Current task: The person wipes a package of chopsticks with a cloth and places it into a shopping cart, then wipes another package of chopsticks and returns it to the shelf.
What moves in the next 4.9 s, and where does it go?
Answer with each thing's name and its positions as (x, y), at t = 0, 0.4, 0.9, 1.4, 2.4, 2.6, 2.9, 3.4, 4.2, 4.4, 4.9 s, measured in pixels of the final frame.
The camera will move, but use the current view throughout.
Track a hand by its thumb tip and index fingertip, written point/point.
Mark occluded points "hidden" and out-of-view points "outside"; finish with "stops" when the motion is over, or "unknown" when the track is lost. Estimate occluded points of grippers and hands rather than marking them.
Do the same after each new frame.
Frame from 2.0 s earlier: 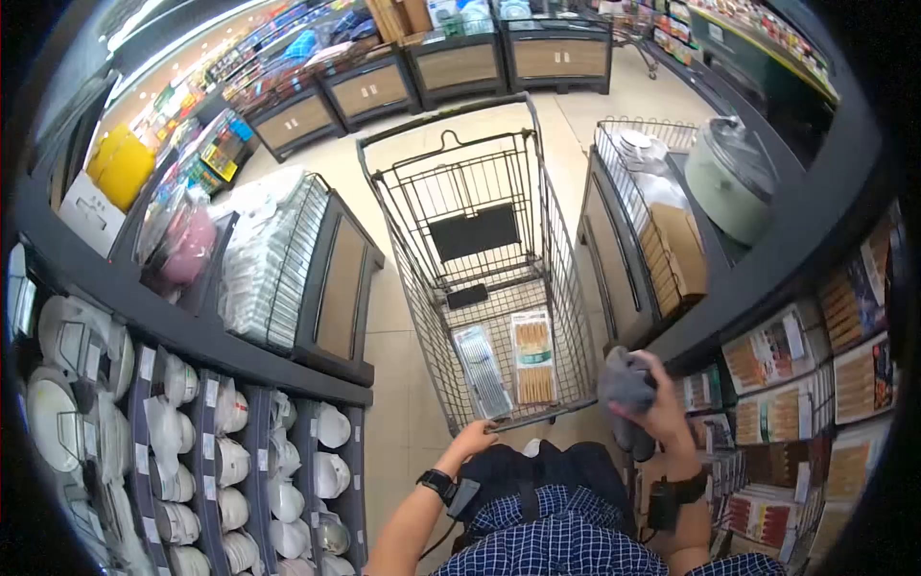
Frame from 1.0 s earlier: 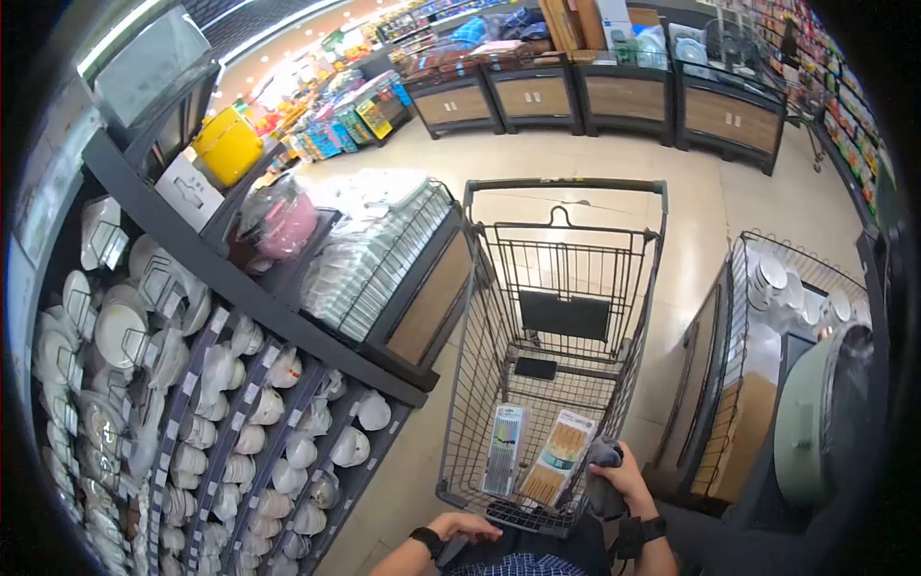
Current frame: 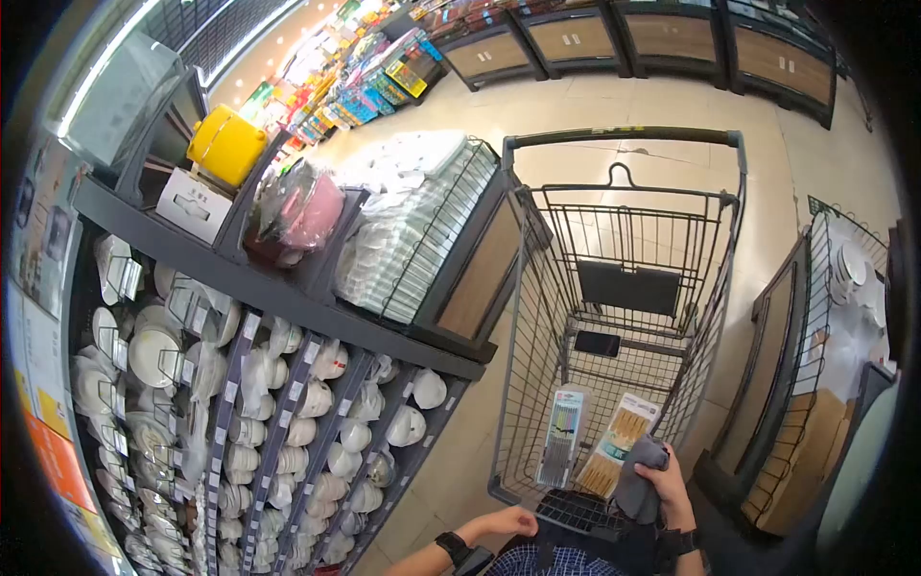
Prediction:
gray cleaning cloth: (640, 478) (618, 455) (617, 458) (619, 435) (618, 437) (615, 444) (599, 460) (613, 559) outside hidden outside
bamboo chopstick pack with green label: (617, 448) (617, 448) (617, 448) (617, 448) (617, 448) (628, 426) (614, 432) (652, 467) outside outside outside
left hand: (535, 532)/(533, 531) (566, 464)/(565, 466) (568, 451)/(568, 460) (570, 447)/(570, 453) (560, 468)/(562, 469) (574, 462)/(577, 465) (579, 441)/(577, 436) (616, 499)/(626, 474) outside outside outside
right hand: (636, 469)/(650, 445) (616, 433)/(635, 427) (621, 449)/(645, 440) (623, 429)/(637, 425) (623, 431)/(640, 421) (618, 432)/(633, 408) (605, 453)/(613, 419) (614, 552)/(640, 538) unknown

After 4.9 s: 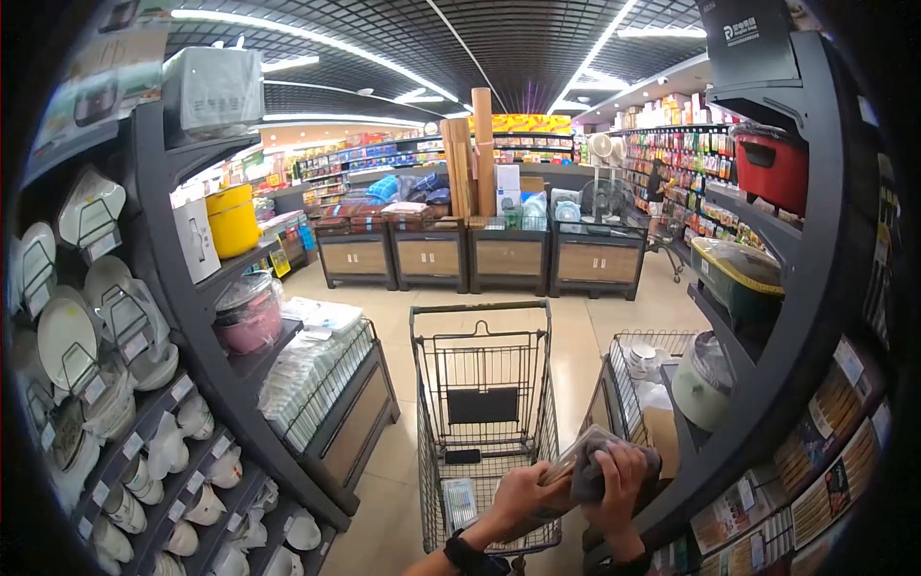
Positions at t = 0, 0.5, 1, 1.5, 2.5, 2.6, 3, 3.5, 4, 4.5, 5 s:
gray cleaning cloth: (604, 472) (644, 503) (670, 506) (705, 513) (673, 563) (686, 560) (658, 570) (677, 564) outside outside outside
bamboo chopstick pack with green label: (570, 472) (611, 498) (628, 501) (674, 515) (667, 546) (663, 548) (680, 528) (689, 519) (668, 535) stops
left hand: (570, 477)/(550, 478) (612, 503)/(589, 500) (621, 504)/(600, 502) (666, 494)/(649, 504) (674, 506)/(660, 531) (674, 510)/(661, 533) (671, 491)/(679, 506) (670, 488)/(684, 497) (658, 489)/(668, 501) (663, 495)/(666, 517) (667, 490)/(667, 513)
right hand: (582, 483)/(603, 454) (630, 514)/(657, 484) (658, 514)/(683, 491) (665, 527)/(689, 507) (628, 573)/(641, 553) (652, 570)/(672, 549) outside/(615, 570) outside/(645, 556) outside/(690, 574) outside/(725, 568) outside/(676, 575)

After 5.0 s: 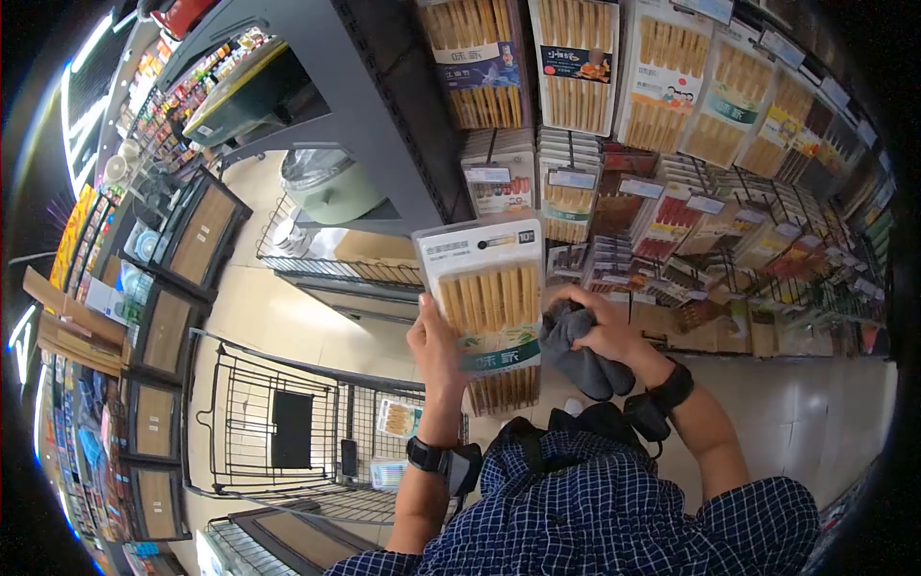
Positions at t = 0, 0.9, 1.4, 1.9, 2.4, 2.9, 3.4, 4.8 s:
gray cleaning cloth: (581, 350) (580, 269) (591, 289) (595, 293) (562, 311) (556, 300) (539, 341) (529, 331)
bamboo chopstick pack with green label: (486, 314) (489, 324) (485, 323) (490, 323) (490, 322) (487, 315) (443, 308) (438, 309)
left hand: (417, 298)/(455, 298) (421, 311)/(449, 304) (414, 310)/(443, 303) (426, 306)/(456, 305) (425, 307)/(450, 300) (427, 303)/(449, 292) (386, 303)/(407, 290) (364, 326)/(392, 302)
right hand: (571, 344)/(554, 301) (581, 282)/(582, 229) (592, 279)/(596, 241) (587, 277)/(615, 221) (568, 322)/(558, 267) (572, 313)/(552, 274) (558, 351)/(529, 330) (530, 357)/(529, 308)

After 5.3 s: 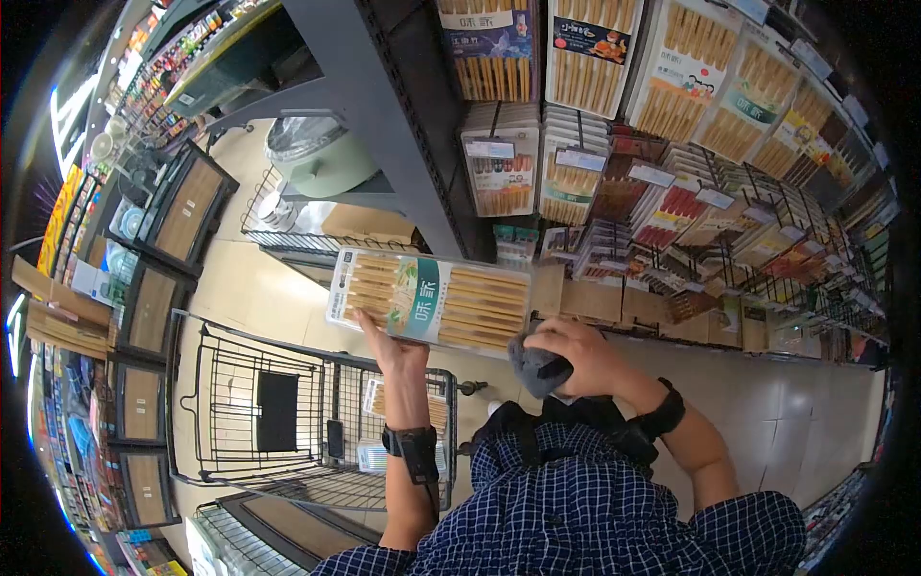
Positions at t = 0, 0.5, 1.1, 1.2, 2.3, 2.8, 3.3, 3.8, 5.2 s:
gray cleaning cloth: (540, 363) (517, 312) (482, 268) (454, 306) (490, 373) (570, 336) (744, 322) hidden (803, 210)
bamboo chopstick pack with green label: (432, 300) (465, 309) (477, 351) (468, 360) (479, 408) (536, 398) (691, 352) (766, 350) (771, 145)
left hand: (353, 313)/(381, 288) (424, 299)/(448, 280) (422, 324)/(467, 306) (410, 329)/(455, 311) (436, 360)/(467, 357) (532, 384)/(536, 364) (682, 350)/(673, 328) (762, 330)/(751, 308) (775, 188)/(742, 140)
right hand: (549, 383)/(528, 348) (525, 340)/(510, 280) (501, 291)/(467, 244) (471, 318)/(426, 286) (475, 439)/(447, 438) (582, 351)/(557, 321) (750, 312)/(748, 278) (757, 357)/(733, 355) (788, 210)/(801, 191)

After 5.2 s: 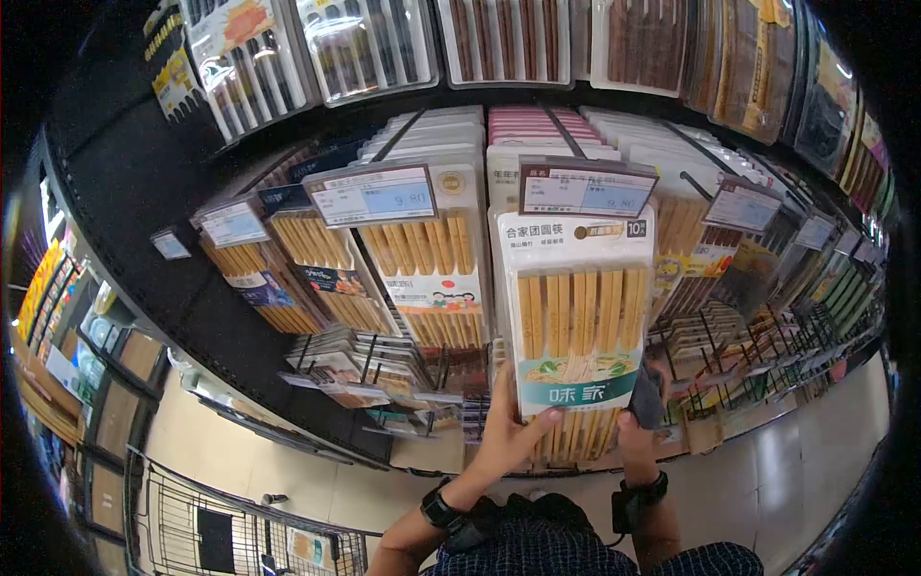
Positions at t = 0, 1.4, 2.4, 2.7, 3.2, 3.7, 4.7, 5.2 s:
gray cleaning cloth: (646, 396) (626, 347) (670, 395) (596, 470) outside outside (299, 565) (316, 558)
bamboo chopstick pack with green label: (576, 334) (556, 294) (534, 274) stops
left hand: (558, 411)/(512, 353) (545, 340)/(511, 300) (518, 374)/(495, 348) (414, 504)/(401, 485) outside outside outside (305, 572)/(320, 573)
right hand: (611, 410)/(650, 365) (599, 366)/(631, 318) (711, 408)/(705, 364) (613, 497)/(626, 428) outside outside (289, 566)/(296, 558) (305, 554)/(312, 549)

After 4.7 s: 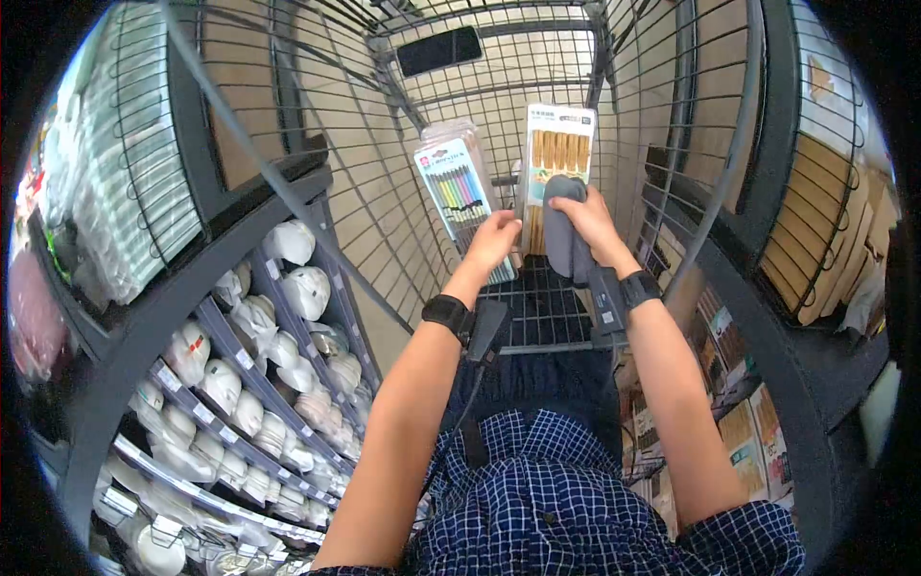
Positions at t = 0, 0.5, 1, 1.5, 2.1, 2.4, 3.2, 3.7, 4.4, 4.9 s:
gray cleaning cloth: (566, 226) (572, 216) (571, 212) (570, 254) (543, 562) outside outside outside outside (598, 566)
bamboo chopstick pack with green label: (557, 173) (555, 176) (559, 171) (549, 182) (533, 520) (577, 563) (602, 561) (593, 563) (582, 550) (614, 551)
left hand: (520, 220)/(516, 213) (526, 183)/(521, 186) (524, 174)/(531, 181) (499, 191)/(508, 187) outside/(503, 548) outside outside outside (564, 564)/(579, 560) (613, 571)/(622, 560)
right hand: (557, 202)/(569, 191) (573, 191)/(579, 188) (580, 185)/(578, 183) (588, 224)/(586, 205) (556, 575)/(577, 557) outside outside outside outside (603, 572)/(612, 563)

